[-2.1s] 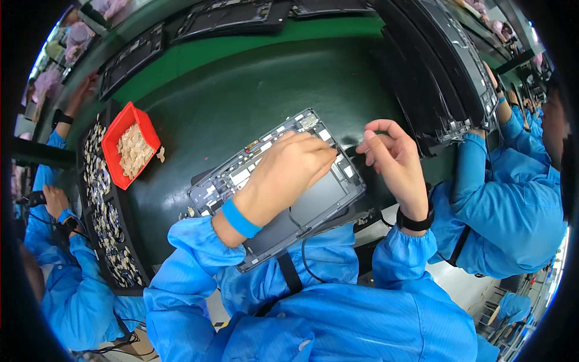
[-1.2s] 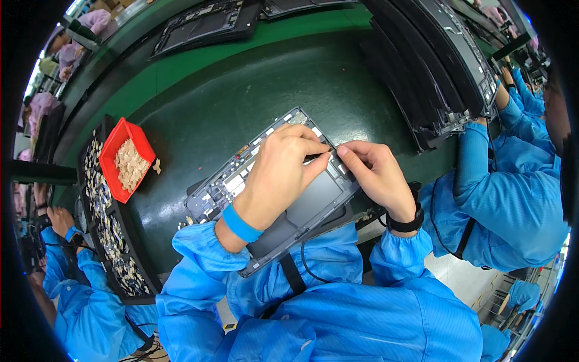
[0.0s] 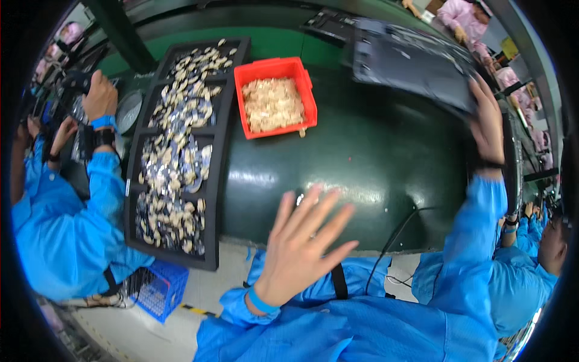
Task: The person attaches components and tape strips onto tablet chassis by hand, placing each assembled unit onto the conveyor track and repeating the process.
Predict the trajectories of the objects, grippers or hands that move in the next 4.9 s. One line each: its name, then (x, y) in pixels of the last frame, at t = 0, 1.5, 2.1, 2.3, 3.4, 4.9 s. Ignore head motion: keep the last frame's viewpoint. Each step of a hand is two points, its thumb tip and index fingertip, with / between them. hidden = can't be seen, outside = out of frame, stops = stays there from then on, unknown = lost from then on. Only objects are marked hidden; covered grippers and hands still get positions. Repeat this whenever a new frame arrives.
open tablet chassis: hidden (408, 188) (356, 34) (329, 26) stops
open tablet chassis: hidden (418, 60) (418, 60) (418, 60) (426, 195) (418, 185)
gray-rimmed foam tray with tape: hidden hidden hidden hidden (405, 184) (420, 181)
small black flex cable: hidden (338, 219) (327, 221) (325, 225) (391, 216) (384, 194)
left hand: (349, 245)/(344, 205) (345, 237)/(346, 241) (332, 227)/(334, 226) (332, 232)/(333, 232) (381, 239)/(383, 228) (374, 202)/(384, 187)
right hand: (473, 78)/(468, 69) (455, 223)/(446, 222) (387, 46)/(382, 60) (417, 54)/(430, 62) (452, 216)/(469, 203) (387, 206)/(378, 195)

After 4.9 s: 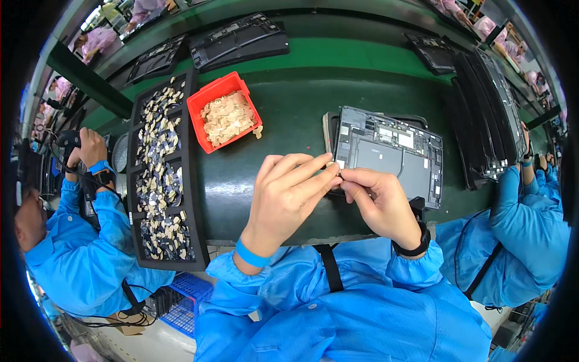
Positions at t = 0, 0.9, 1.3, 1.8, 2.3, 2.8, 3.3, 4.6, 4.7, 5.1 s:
open tablet chassis: (389, 156) (389, 156) (385, 163) (364, 212) (362, 212) (361, 213) (363, 216) (361, 211) stops
small black flex cable: (338, 174) (359, 157) (442, 184) (414, 183) (405, 187) stops
left hand: (330, 185)/(333, 167) (346, 174)/(351, 166) (412, 158)/(427, 133) (381, 200)/(400, 182) (386, 202)/(396, 187) (386, 203)/(396, 187) (392, 198)/(396, 185) stops
right hand: (348, 185)/(335, 177) (362, 167)/(356, 148) (447, 189)/(439, 175) (421, 181)/(418, 181) (409, 186)/(408, 191) (409, 187)/(407, 192) (416, 189)/(413, 188) (409, 187)/(407, 188) stops

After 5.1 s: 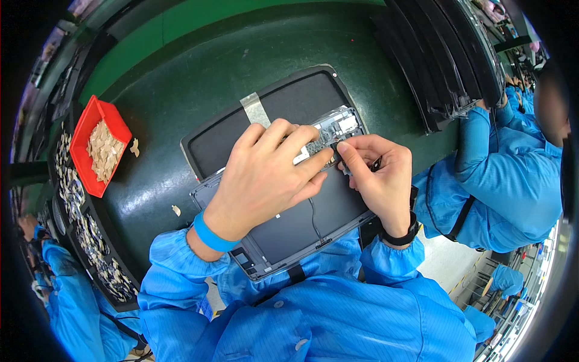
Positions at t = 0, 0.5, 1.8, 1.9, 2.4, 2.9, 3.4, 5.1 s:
open tablet chassis: (284, 193) (283, 193) (294, 191) (291, 190) (287, 187) (287, 188) (286, 187) (67, 45)
gray-rimmed foam tray with tape: (272, 129) (272, 129) (272, 129) (272, 129) (272, 129) (272, 129) (272, 129) (92, 42)
small black flex cable: (337, 154) (333, 156) (366, 162) (366, 165) (363, 168) (361, 168) (360, 166) hidden
left hand: (313, 175)/(323, 153) (313, 175)/(321, 156) (346, 172)/(363, 161) (346, 174)/(363, 162) (351, 177)/(360, 164) (348, 174)/(355, 162) (350, 196)/(356, 158) (244, 202)/(189, 158)
right hand: (343, 149)/(340, 151) (338, 151)/(337, 151) (374, 170)/(378, 160) (363, 189)/(369, 173) (358, 181)/(354, 166) (358, 181)/(355, 165) (357, 179)/(354, 163) outside

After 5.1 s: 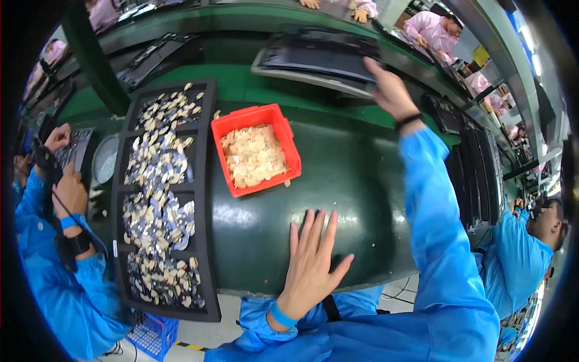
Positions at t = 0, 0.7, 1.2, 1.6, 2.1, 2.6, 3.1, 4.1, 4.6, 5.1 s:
open tablet chassis: (321, 54) (260, 52) stops
open tablet chassis: (443, 113) (353, 79) (419, 92) (385, 182) (381, 187) (399, 199) stops
gray-rimmed foam tray with tape: (314, 69) (249, 64) stops
small black flex cable: hidden hidden hidden hidden hidden (152, 104) (189, 117) (325, 177) (329, 182) (322, 172)
left hand: (351, 256)/(331, 211) (346, 253)/(341, 227) (257, 266)/(250, 255) (152, 139)/(143, 137) (156, 141)/(149, 139) (148, 98)/(149, 99) (182, 110)/(181, 107) (268, 150)/(266, 137) (320, 193)/(325, 177) (323, 176)/(309, 182)
right hand: (373, 68)/(364, 72) (369, 77)/(386, 84) (454, 85)/(456, 79) (432, 190)/(428, 177) (424, 193)/(432, 176) (352, 201)/(352, 174) (254, 182)/(256, 153) (332, 175)/(315, 163) (330, 191)/(317, 184) (325, 188)/(319, 169)

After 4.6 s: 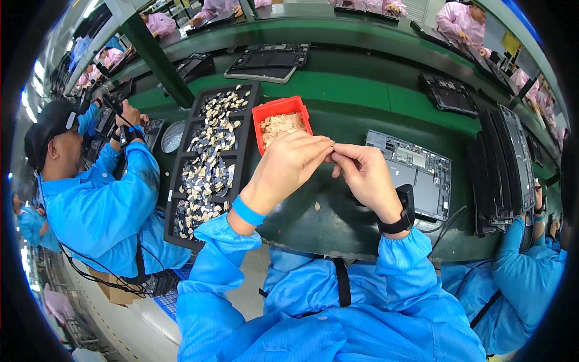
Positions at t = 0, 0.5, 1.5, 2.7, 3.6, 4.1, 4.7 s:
open tablet chassis: (410, 175) (410, 175) (387, 198) (338, 71) (338, 71) (338, 71) hidden
open tablet chassis: (450, 94) (450, 94) (450, 94) (430, 92) (433, 208) (403, 237) (405, 221)
black foam tray: (448, 100) (448, 100) (448, 100) (431, 97) (383, 220) (386, 233) (386, 233)
small black flex cable: (333, 148) (328, 140) (442, 228) (436, 231) (441, 263) (432, 210) (421, 213)
left hand: (324, 155)/(327, 143) (324, 141)/(321, 151) (406, 189)/(422, 179) (415, 91)/(396, 94) (351, 257)/(335, 232) (402, 212)/(415, 202) (399, 220)/(411, 210)
right hand: (335, 157)/(326, 152) (331, 154)/(325, 138) (446, 225)/(444, 221) (442, 230)/(441, 224) (443, 257)/(446, 253) (435, 212)/(434, 207) (424, 210)/(424, 207)

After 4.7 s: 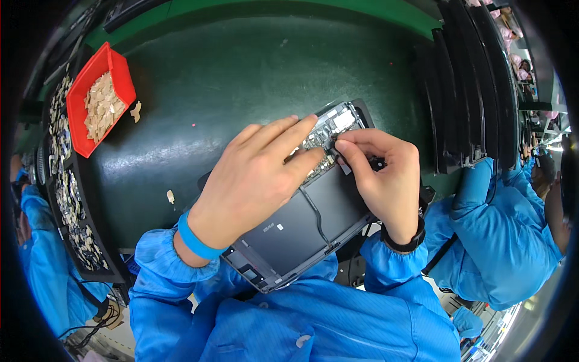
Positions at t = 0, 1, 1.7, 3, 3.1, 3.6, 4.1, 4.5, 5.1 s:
small black flex cable: (337, 151) (334, 153) (332, 153) (332, 155) (332, 156) (333, 154) (332, 155) (330, 155) (371, 160)
left hand: (299, 170)/(317, 152) (307, 163)/(316, 148) (306, 163)/(314, 148) (296, 184)/(320, 160) (296, 185)/(320, 161) (295, 188)/(323, 161) (295, 189)/(321, 161) (297, 183)/(319, 158) (355, 182)/(366, 161)
right hand: (342, 146)/(342, 139) (344, 152)/(343, 150) (342, 153)/(341, 152) (338, 154)/(338, 152) (338, 154)/(339, 152) (340, 156)/(339, 154) (339, 156)/(339, 154) (339, 154)/(336, 152) (373, 143)/(376, 128)

